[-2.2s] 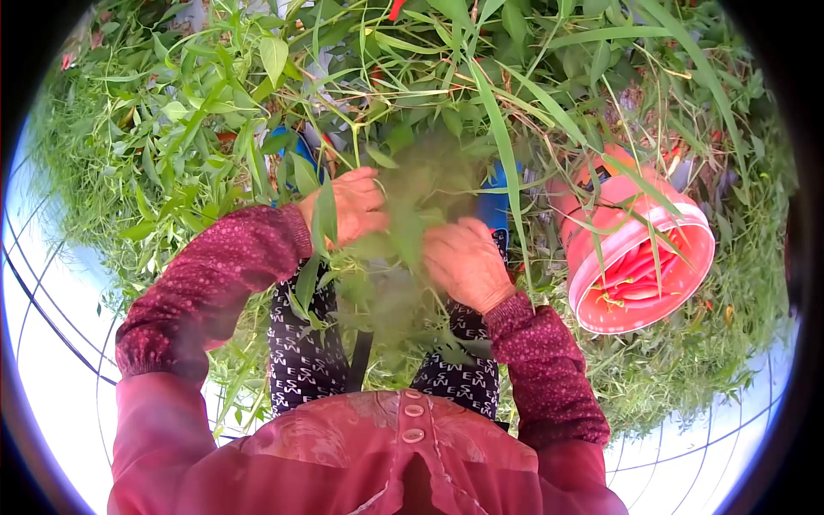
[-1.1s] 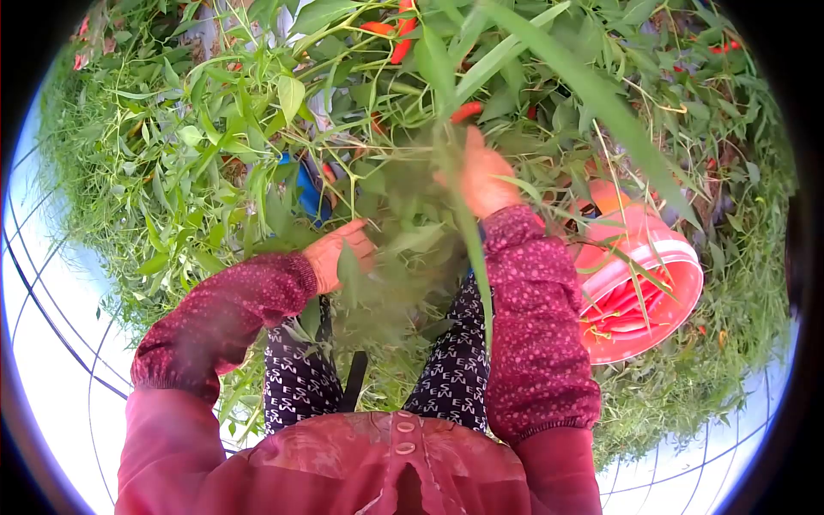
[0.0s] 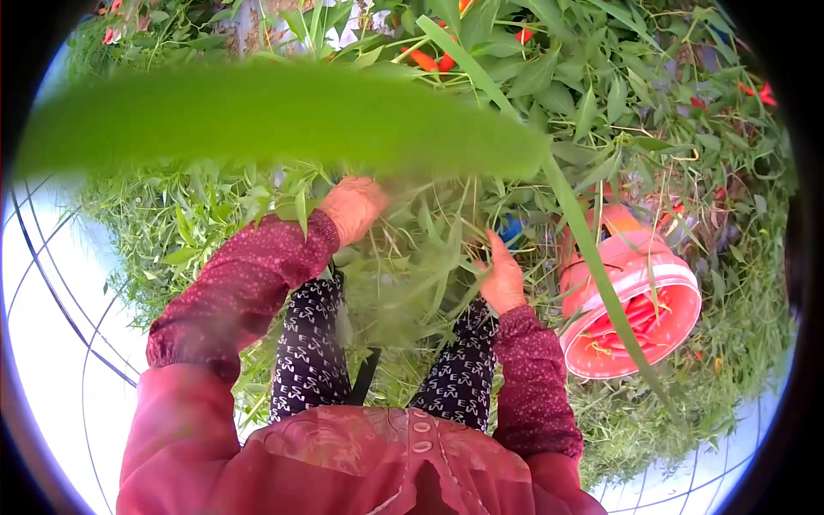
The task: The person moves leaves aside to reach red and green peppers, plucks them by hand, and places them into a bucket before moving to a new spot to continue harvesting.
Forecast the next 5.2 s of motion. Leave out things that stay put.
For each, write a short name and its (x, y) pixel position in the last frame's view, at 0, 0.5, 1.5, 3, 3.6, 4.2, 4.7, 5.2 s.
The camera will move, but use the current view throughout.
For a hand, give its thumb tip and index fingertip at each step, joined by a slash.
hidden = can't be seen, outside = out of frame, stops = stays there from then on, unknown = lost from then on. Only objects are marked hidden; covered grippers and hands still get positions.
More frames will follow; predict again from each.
leafy pepper plant: (470, 58) (470, 58) (493, 41) outside outside outside (404, 46) (424, 6)
red chili pepper: (482, 267) (490, 236) hidden (591, 234) hidden hidden hidden hidden
bunch of red chili peppers: hidden hidden hidden hidden hidden hidden (556, 282) (516, 289)
left hand: (367, 213)/(378, 204) (361, 228)/(371, 216) (414, 72)/(422, 65) (300, 24)/(316, 33) (326, 56)/(342, 56) (344, 72)/(371, 70) (362, 108)/(368, 97) (366, 66)/(362, 80)
right hand: (481, 261)/(490, 231) (430, 218)/(420, 197) (425, 294)/(429, 255) (512, 265)/(521, 226) (366, 69)/(379, 36) (394, 99)/(397, 59) (527, 256)/(518, 230) (493, 236)/(489, 218)

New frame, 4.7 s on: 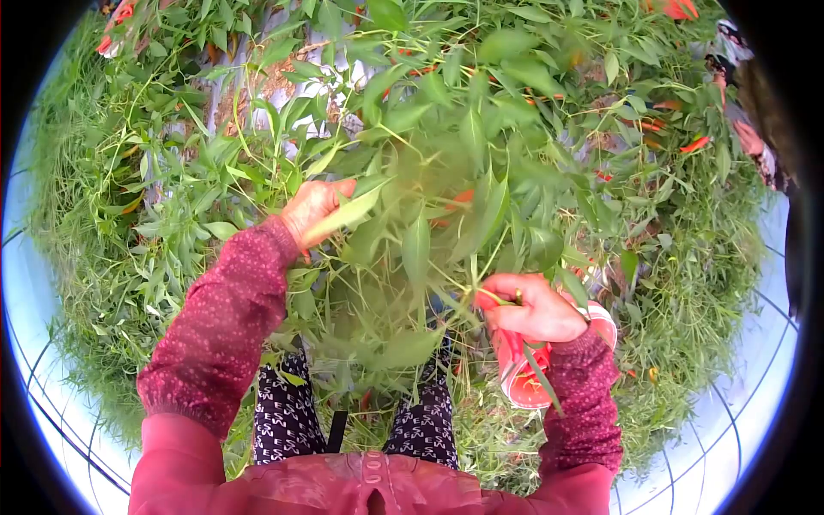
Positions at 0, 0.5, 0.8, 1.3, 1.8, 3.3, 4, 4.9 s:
leafy pepper plant: (431, 193) (433, 166) (437, 173) (442, 189) (429, 185) (430, 191) (433, 135) (428, 160)
bunch of red chili peppers: (505, 328) (476, 339) (400, 291) (423, 267) (495, 302) (547, 303) (507, 327) (441, 218)
left hand: (361, 212)/(363, 202) (375, 182)/(368, 192) (382, 224)/(391, 205) (376, 243)/(386, 236) (349, 206)/(362, 203) (362, 199)/(368, 190) (370, 177)/(372, 166) (390, 232)/(394, 218)
right hand: (486, 315)/(476, 300) (458, 306)/(453, 295) (382, 245)/(379, 233) (428, 255)/(417, 246) (509, 271)/(510, 263) (552, 293)/(553, 280) (515, 309)/(511, 276) (421, 205)/(431, 202)

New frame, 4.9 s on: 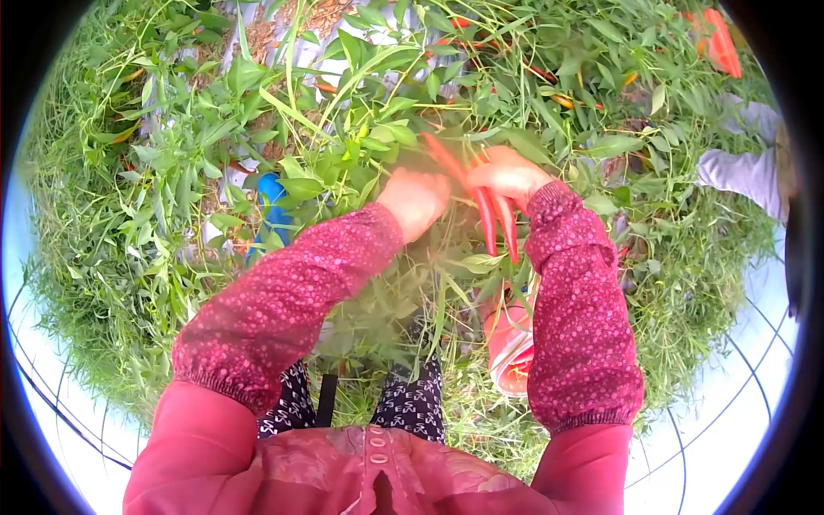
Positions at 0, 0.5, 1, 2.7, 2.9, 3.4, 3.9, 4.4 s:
pink plastic bucket: (512, 345) (512, 345) (512, 345) (543, 337) stops
leafy pepper plant: (463, 135) (508, 146) (535, 166) hidden hidden hidden hidden hidden
pepper plant laden with red and green peppers: hidden hidden (443, 42) (522, 177) (509, 172) (458, 198) (431, 289) (381, 321)
bunch of red chili peppers: (484, 200) (642, 221) (582, 366) hidden hidden hidden hidden hidden
left hand: (427, 203)/(433, 189) (428, 158)/(433, 146) (415, 43)/(408, 40) (512, 197)/(504, 151) (488, 188)/(476, 149) (419, 241)/(411, 216) (350, 290)/(349, 283) (335, 327)/(350, 294)
right hand: (470, 183)/(474, 181) (677, 211)/(675, 184) (600, 361)/(604, 352) (544, 352)/(547, 344) (507, 299)/(514, 285) (339, 358)/(341, 333) (446, 421)/(437, 401) (441, 384)/(447, 356)

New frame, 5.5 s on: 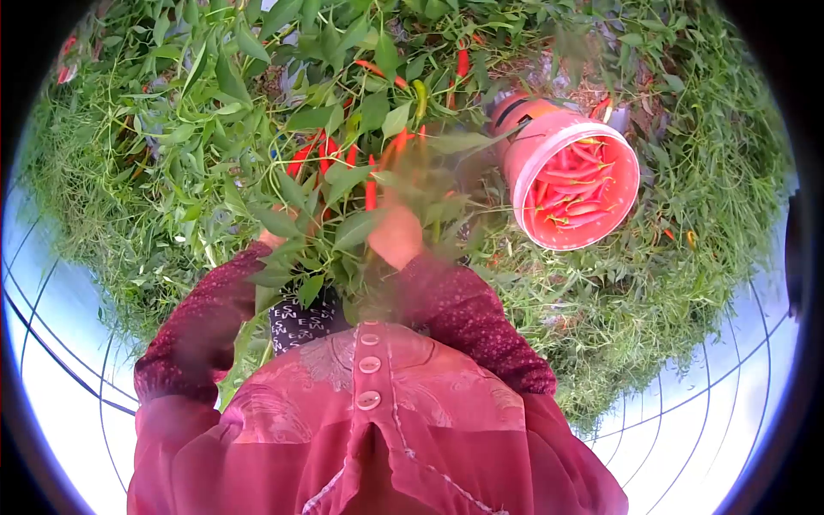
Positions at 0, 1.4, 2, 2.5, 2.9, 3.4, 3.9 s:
pepper plant laden with red and green peppers: (354, 174) (316, 181) (322, 186) (303, 183) (285, 175) (289, 173) (312, 140)
bunch of red chili peppers: (390, 161) (382, 161) (466, 166) (322, 146) (337, 131) (363, 145) (368, 149)
left hand: (289, 191)/(301, 176) (284, 194)/(300, 180) (283, 197)/(299, 186) (285, 193)/(309, 171) (301, 217)/(315, 182) (276, 193)/(289, 167) (325, 153)/(326, 140)
right hand: (365, 216)/(381, 187) (362, 190)/(363, 186) (438, 196)/(439, 175) (331, 182)/(321, 166) (329, 160)/(332, 149) (348, 172)/(352, 162) (354, 174)/(357, 163)

